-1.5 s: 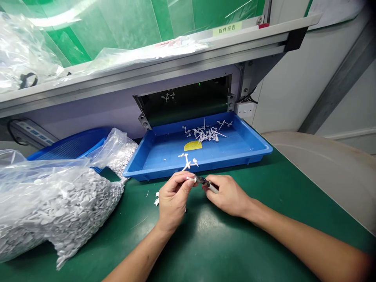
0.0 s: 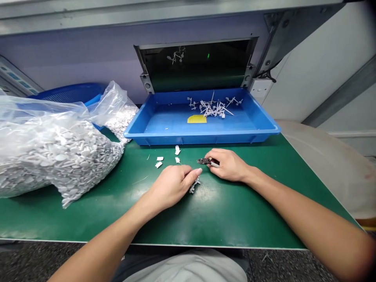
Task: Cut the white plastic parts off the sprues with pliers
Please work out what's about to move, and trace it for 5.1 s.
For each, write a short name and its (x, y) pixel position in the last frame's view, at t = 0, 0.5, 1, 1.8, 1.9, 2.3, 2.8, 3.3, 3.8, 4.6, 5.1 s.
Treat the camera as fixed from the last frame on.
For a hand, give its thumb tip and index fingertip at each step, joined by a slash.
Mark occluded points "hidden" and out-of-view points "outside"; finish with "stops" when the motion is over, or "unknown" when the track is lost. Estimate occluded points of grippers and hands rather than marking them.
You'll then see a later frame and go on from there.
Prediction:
metal cutting pliers: (208, 162) (209, 161) (204, 168) (205, 168) (208, 167) (206, 173) (246, 134) (257, 123) (220, 144) (245, 125) (245, 132)
white plastic sprue: (194, 184) (180, 146) (185, 152) (180, 156) (184, 162) (198, 183) (228, 142) hidden hidden hidden hidden
white plastic sprue: (177, 56) (177, 56) (177, 56) (177, 56) (177, 56) (177, 56) (177, 56) (177, 56) (175, 52) (206, 62) (217, 141)
round white plastic part: hidden (181, 162) (188, 167) (190, 167) (194, 167) (1, 103) hidden hidden hidden hidden hidden
left hand: (200, 173)/(190, 188) (187, 165)/(185, 162) (192, 170)/(191, 166) (195, 171)/(196, 167) (198, 171)/(200, 167) outside/(3, 97) (62, 54)/(71, 63) (180, 98)/(177, 100) (177, 59)/(173, 62) (205, 72)/(201, 79) (207, 144)/(207, 148)
right hand: (213, 166)/(206, 164) (211, 165)/(204, 162) (207, 172)/(200, 168) (210, 171)/(203, 171) (211, 169)/(204, 169) (203, 175)/(196, 169) (234, 135)/(233, 131) (258, 124)/(258, 108) (227, 139)/(216, 134) (236, 127)/(239, 108) (227, 138)/(224, 136)

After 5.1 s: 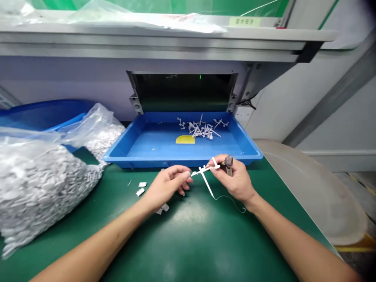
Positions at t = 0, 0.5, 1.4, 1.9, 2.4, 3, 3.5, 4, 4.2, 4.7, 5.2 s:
metal cutting pliers: (229, 164) (214, 191) (205, 184) (204, 185) (201, 185) (207, 169) (206, 175) (201, 179) (197, 188) (194, 194) (194, 191)
white plastic sprue: (203, 171) (197, 195) (199, 190) (199, 192) (201, 191) (210, 264) (210, 264) (195, 203) (191, 200) (194, 202) (180, 252)
round white plastic part: hidden hidden hidden hidden hidden hidden hidden (179, 197) (174, 193) (177, 195) (178, 189)
left hand: (192, 175)/(193, 177) (190, 192)/(194, 191) (183, 188)/(186, 184) (183, 187)/(186, 184) (183, 189)/(186, 183) (168, 177)/(171, 174) (175, 227)/(175, 214) (182, 207)/(185, 199) (177, 200)/(180, 190) (179, 201)/(182, 193) (178, 192)/(181, 185)
right hand: (212, 169)/(210, 166) (202, 195)/(196, 180) (205, 189)/(198, 183) (205, 191)/(197, 185) (203, 191)/(203, 192) (201, 183)/(201, 184) (202, 189)/(201, 189) (200, 187)/(197, 183) (198, 194)/(191, 187) (196, 200)/(190, 193) (196, 195)/(196, 197)

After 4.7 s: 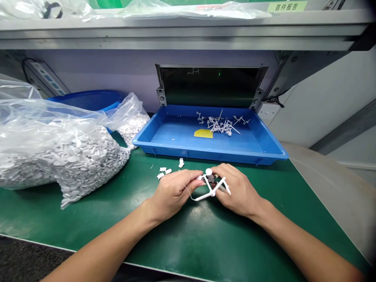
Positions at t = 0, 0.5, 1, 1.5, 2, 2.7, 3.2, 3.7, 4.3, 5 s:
metal cutting pliers: (214, 181) (212, 179) (217, 181) (219, 176) (219, 178) (222, 186) (219, 198) (205, 197) (207, 194) (205, 183)
white plastic sprue: (211, 190) (195, 233) (195, 233) (195, 233) (200, 242) (195, 191) (181, 183) (184, 179) (190, 178) hidden
round white plastic part: (200, 178) (200, 173) (49, 113) hidden hidden hidden hidden hidden hidden hidden
round white plastic part: hidden hidden hidden hidden hidden hidden (180, 203) (187, 199) (193, 193) hidden
left hand: (202, 183)/(205, 177) (199, 176)/(203, 171) (42, 119)/(59, 110) (141, 215)/(145, 211) (191, 261)/(189, 262) (187, 197)/(187, 200) (186, 208)/(188, 203) (188, 204)/(194, 195) (194, 196)/(201, 188) (107, 97)/(110, 94)
right hand: (215, 187)/(210, 180) (215, 183)/(214, 185) (218, 185)/(214, 179) (221, 183)/(217, 177) (221, 183)/(217, 177) (213, 191)/(208, 181) (211, 201)/(203, 190) (210, 203)/(202, 194) (213, 201)/(213, 204) (217, 184)/(206, 179)

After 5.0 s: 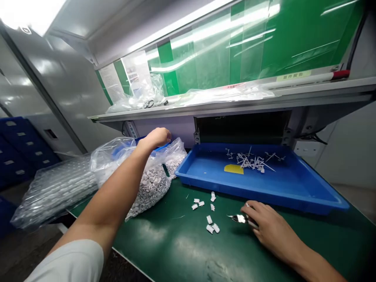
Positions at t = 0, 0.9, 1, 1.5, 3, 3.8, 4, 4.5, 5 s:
metal cutting pliers: (242, 219) (287, 190) (287, 188) (280, 193) (256, 219) (257, 222) (257, 220) (253, 212) (254, 213)
white plastic sprue: hidden hidden hidden (251, 155) (246, 201) (238, 198) (241, 200) (250, 217) (252, 220)
left hand: (172, 142)/(172, 140) (245, 153)/(242, 149) (247, 152)/(244, 150) (243, 158)/(241, 156) (238, 209)/(244, 210) (234, 204)/(224, 203) (235, 201)/(230, 204) (239, 207)/(240, 204) (240, 208)/(241, 204)
right hand: (256, 223)/(243, 215) (297, 192)/(285, 175) (299, 191)/(285, 175) (281, 198)/(271, 179) (261, 225)/(256, 226) (265, 229)/(261, 228) (265, 228)/(260, 227) (257, 221)/(248, 211) (255, 219)/(248, 212)

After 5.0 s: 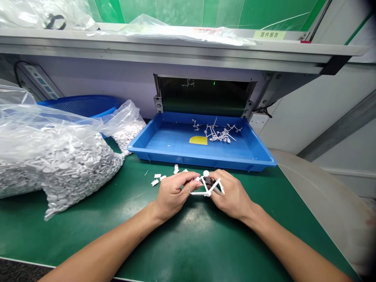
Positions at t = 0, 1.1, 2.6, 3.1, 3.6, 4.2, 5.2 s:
metal cutting pliers: (211, 183) (197, 221) (199, 209) (198, 211) (200, 205) (199, 220) hidden
white plastic sprue: (209, 190) (187, 239) (187, 235) (185, 236) (186, 223) (176, 218) hidden
round white plastic part: hidden hidden (180, 216) (179, 217) (178, 210) (170, 207) (137, 197)
left hand: (199, 182)/(200, 178) (5, 118)/(22, 108) (184, 221)/(184, 214) (182, 221)/(183, 215) (181, 213)/(183, 209) (172, 208)/(172, 202) (138, 199)/(148, 187)
right hand: (211, 189)/(206, 183) (200, 227)/(189, 224) (205, 214)/(194, 207) (203, 216)/(193, 209) (205, 210)/(197, 210) (195, 225)/(191, 222) unknown

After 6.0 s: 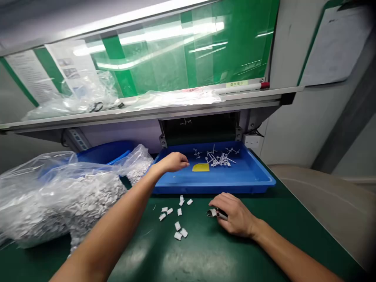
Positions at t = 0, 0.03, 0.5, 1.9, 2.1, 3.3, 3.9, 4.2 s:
metal cutting pliers: (215, 213) (215, 213) (216, 210) (220, 199) (215, 206) (218, 210) stops
white plastic sprue: hidden hidden hidden (204, 179) (203, 189) (205, 193) stops
left hand: (188, 164)/(187, 165) (191, 164)/(190, 165) (210, 161)/(209, 159) (207, 196)/(209, 191) (203, 206)/(208, 200) (202, 210)/(208, 204) stops
right hand: (221, 215)/(210, 208) (221, 215)/(210, 207) (223, 212)/(213, 203) (223, 205)/(218, 199) (221, 212)/(215, 207) stops

